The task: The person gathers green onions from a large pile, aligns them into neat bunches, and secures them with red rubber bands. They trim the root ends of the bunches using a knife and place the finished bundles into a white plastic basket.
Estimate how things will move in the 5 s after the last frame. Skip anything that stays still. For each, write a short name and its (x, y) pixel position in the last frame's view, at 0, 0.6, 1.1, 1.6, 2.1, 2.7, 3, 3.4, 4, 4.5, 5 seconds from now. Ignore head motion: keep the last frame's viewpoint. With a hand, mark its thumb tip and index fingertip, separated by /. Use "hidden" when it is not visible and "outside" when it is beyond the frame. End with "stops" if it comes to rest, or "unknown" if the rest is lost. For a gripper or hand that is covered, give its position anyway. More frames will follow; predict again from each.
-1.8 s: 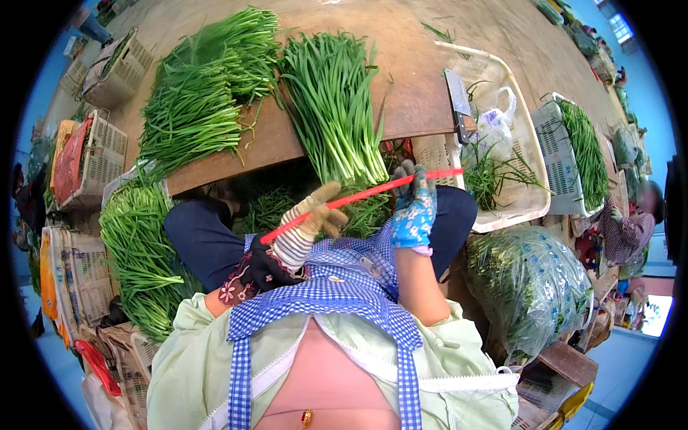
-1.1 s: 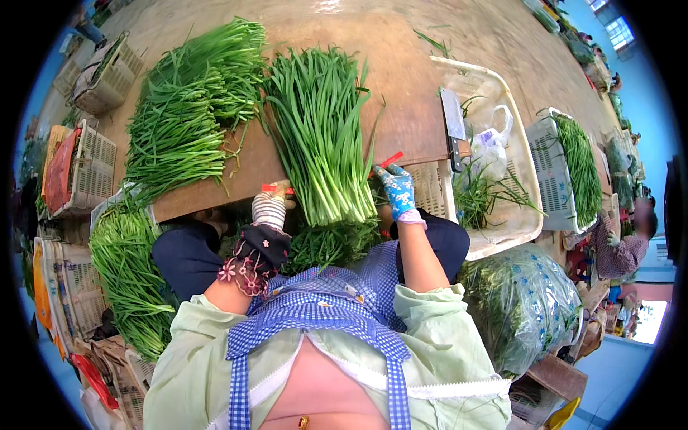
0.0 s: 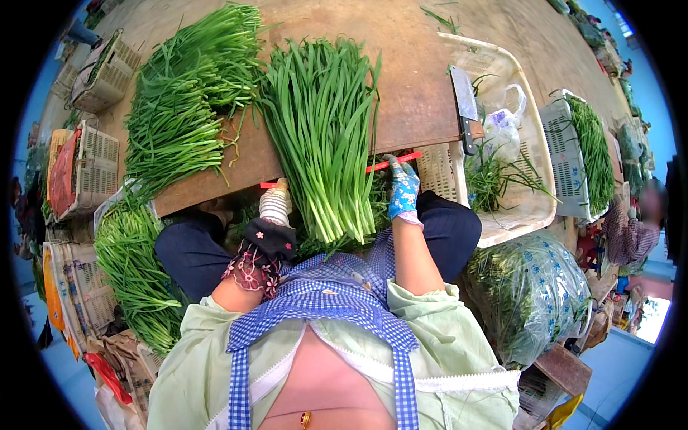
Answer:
large bunch of green onions: (323, 140) (303, 126) (302, 129) (307, 123) (329, 111) (360, 123) (363, 122) (361, 129) outside (308, 9) (301, 100)
red band: (376, 167) (284, 182) (295, 183) (304, 184) (313, 185) (337, 193) (341, 198) (353, 214) (362, 76) (371, 103) (348, 101)
left hand: (276, 178)/(284, 189) (292, 172)/(307, 171) (300, 175)/(313, 172) (325, 195)/(300, 174) (343, 196)/(304, 168) (360, 193)/(351, 164) (365, 196)/(352, 175) (358, 192)/(370, 178) (344, 109)/(345, 53) (323, 108)/(315, 71) (353, 186)/(342, 147)
right hand: (391, 158)/(388, 158) (317, 162)/(309, 153) (301, 187)/(290, 174) (308, 178)/(308, 175) (332, 180)/(327, 179) (377, 180)/(372, 192) (385, 184)/(379, 195) (385, 196)/(379, 208) (396, 64)/(387, 67) (381, 82)/(385, 81) (347, 126)/(348, 126)

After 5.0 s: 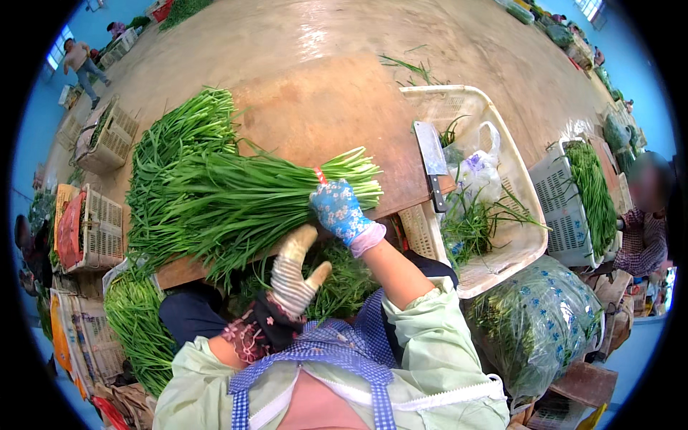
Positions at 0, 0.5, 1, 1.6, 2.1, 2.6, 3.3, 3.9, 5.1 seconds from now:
large bunch of green onions: (263, 196) (246, 192) (251, 197) (259, 205) (262, 201) (270, 203) (260, 209) (265, 197) (271, 195)
red band: (320, 177) (322, 197) (334, 229) (339, 155) (332, 223) (330, 203) (333, 164) hidden (334, 189)
left hand: (325, 264)/(311, 230) (315, 220)/(322, 166) (321, 218)/(317, 161) (323, 221)/(322, 173) (322, 220)/(320, 173) (320, 241)/(322, 229) (342, 208)/(342, 202) (328, 174)/(328, 170) (334, 170)/(334, 169)
right hand: (319, 204)/(320, 205) (319, 176)/(322, 165) (343, 171)/(348, 172) (337, 151)/(342, 153) (326, 185)/(326, 180) (327, 182)/(326, 179) (339, 169)/(344, 169) (334, 161)/(336, 160) (345, 168)/(343, 164)

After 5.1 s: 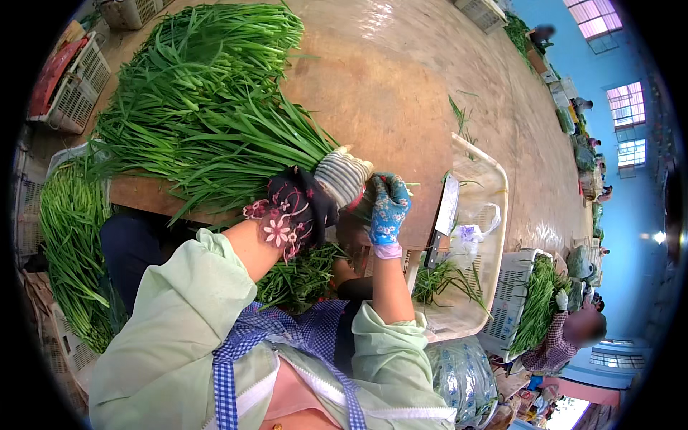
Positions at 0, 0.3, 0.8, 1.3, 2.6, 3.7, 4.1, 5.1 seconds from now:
large bunch of green onions: (285, 161) (284, 160) (288, 162) (315, 191) (283, 173) (288, 169) (278, 164) (284, 152)
red band: (358, 199) (356, 197) (351, 199) hidden (348, 186) (351, 194) (353, 198) (344, 193)
left hand: (363, 176)/(362, 175) (364, 174)/(368, 171) (358, 176)/(361, 174) (352, 172)/(350, 167) (396, 229)/(393, 221) (363, 204)/(353, 198) (359, 182)/(350, 175) (371, 166)/(376, 142)
right hand: (376, 182)/(377, 178) (372, 185)/(371, 181) (367, 190)/(369, 185) (340, 196)/(341, 194) (413, 218)/(415, 215) (373, 182)/(373, 180) (362, 202)/(364, 203) (408, 214)/(414, 209)

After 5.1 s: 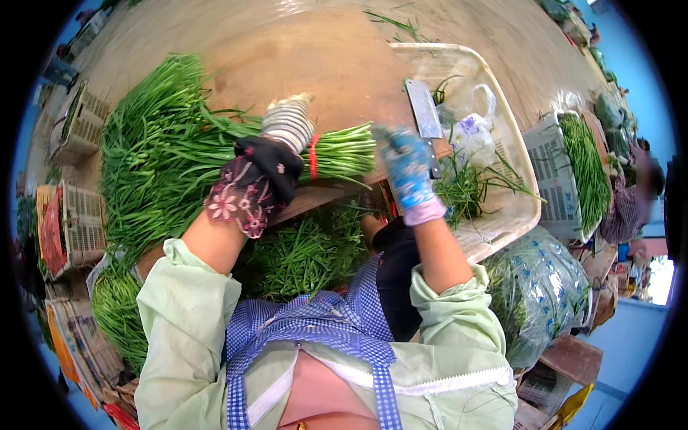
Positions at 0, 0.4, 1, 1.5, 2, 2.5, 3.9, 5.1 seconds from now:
large bunch of green onions: (242, 156) (254, 157) (248, 144) (251, 147) (258, 154) (256, 151) (250, 157) (258, 162)
red band: (314, 157) (312, 143) hidden hidden hidden hidden hidden (314, 136)
cleaver with black handle: (425, 118) (426, 115) (405, 115) (388, 134) (378, 127) (371, 124) (400, 116) (390, 79)
left hand: (321, 120)/(314, 97) (351, 186)/(366, 123) (354, 167)/(352, 125) (354, 162)/(352, 132) (352, 160)/(354, 136) (353, 159)/(357, 132) (332, 186)/(341, 135) (336, 192)/(342, 141)
right hand: (379, 141)/(383, 133) (418, 141)/(431, 135) (409, 147)/(412, 147) (391, 168)/(397, 171) (382, 164)/(387, 167) (376, 156)/(379, 161) (380, 148)/(377, 148) (391, 106)/(393, 97)

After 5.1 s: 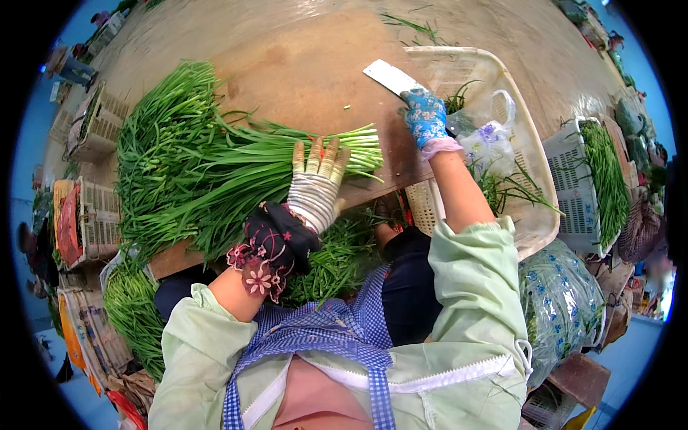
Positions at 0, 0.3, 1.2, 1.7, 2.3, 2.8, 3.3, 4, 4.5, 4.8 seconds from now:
large bunch of green onions: (263, 172) (261, 176) (289, 199) (289, 199) (289, 199) (308, 211) (302, 105) (301, 47) (69, 310) outside
red band: (319, 145) (322, 164) (296, 275) (296, 275) (296, 275) (305, 305) (245, 327) (181, 386) (159, 405) (180, 421)
cleaver with black handle: (398, 84) (397, 110) stops
left hand: (343, 203)/(348, 151) (361, 267)/(361, 234) (276, 228)/(318, 216) (273, 242)/(316, 236) (277, 245)/(315, 238) (313, 257)/(331, 246) (309, 249)/(304, 175) (268, 203)/(249, 156) (106, 358)/(93, 335) outside
right hand: (401, 112)/(402, 102) (330, 182)/(314, 129) (401, 162)/(392, 162) (407, 175)/(400, 172) (417, 190)/(408, 187) (348, 232)/(335, 230) (344, 207)/(350, 170) (297, 133)/(299, 107) (112, 283)/(101, 252) (100, 327)/(89, 300)

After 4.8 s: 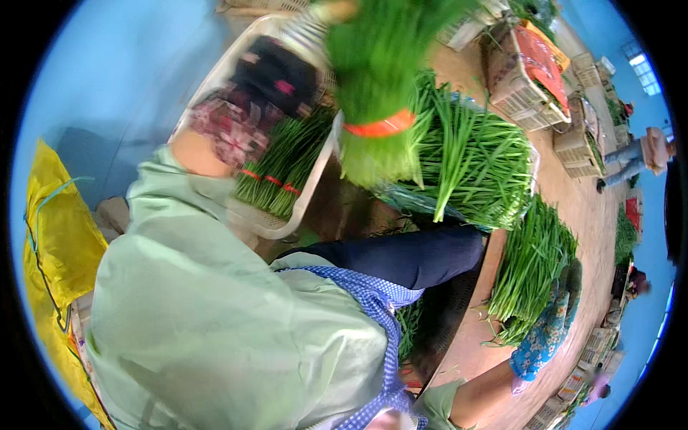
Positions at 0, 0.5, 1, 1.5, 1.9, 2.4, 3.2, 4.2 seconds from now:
large bunch of green onions: (382, 64) (236, 105) (254, 129) (251, 140) (254, 131) (303, 128) hidden hidden
red band: (380, 126) (218, 159) (242, 163) (240, 166) (238, 167) hidden hidden hidden
small handful of green onions: (451, 156) (451, 156) (451, 156) (451, 156) (463, 162) (564, 297) (457, 412) (466, 413)
handful of green onions: hidden hidden hidden hidden hidden hidden (523, 301) (516, 267)
left hand: (355, 10)/(387, 15) (234, 102)/(223, 101) (254, 150)/(240, 141) (253, 170)/(244, 161) (256, 170)/(242, 160) (312, 102)/(296, 88) (450, 340)/(472, 338) (476, 288)/(466, 287)
right hand: (564, 301)/(575, 280) (507, 265)/(507, 251) (494, 250)/(492, 246) (493, 247)/(492, 241) (444, 213)/(463, 216) (508, 345)/(509, 332) (411, 408)/(413, 416) (482, 290)/(495, 297)

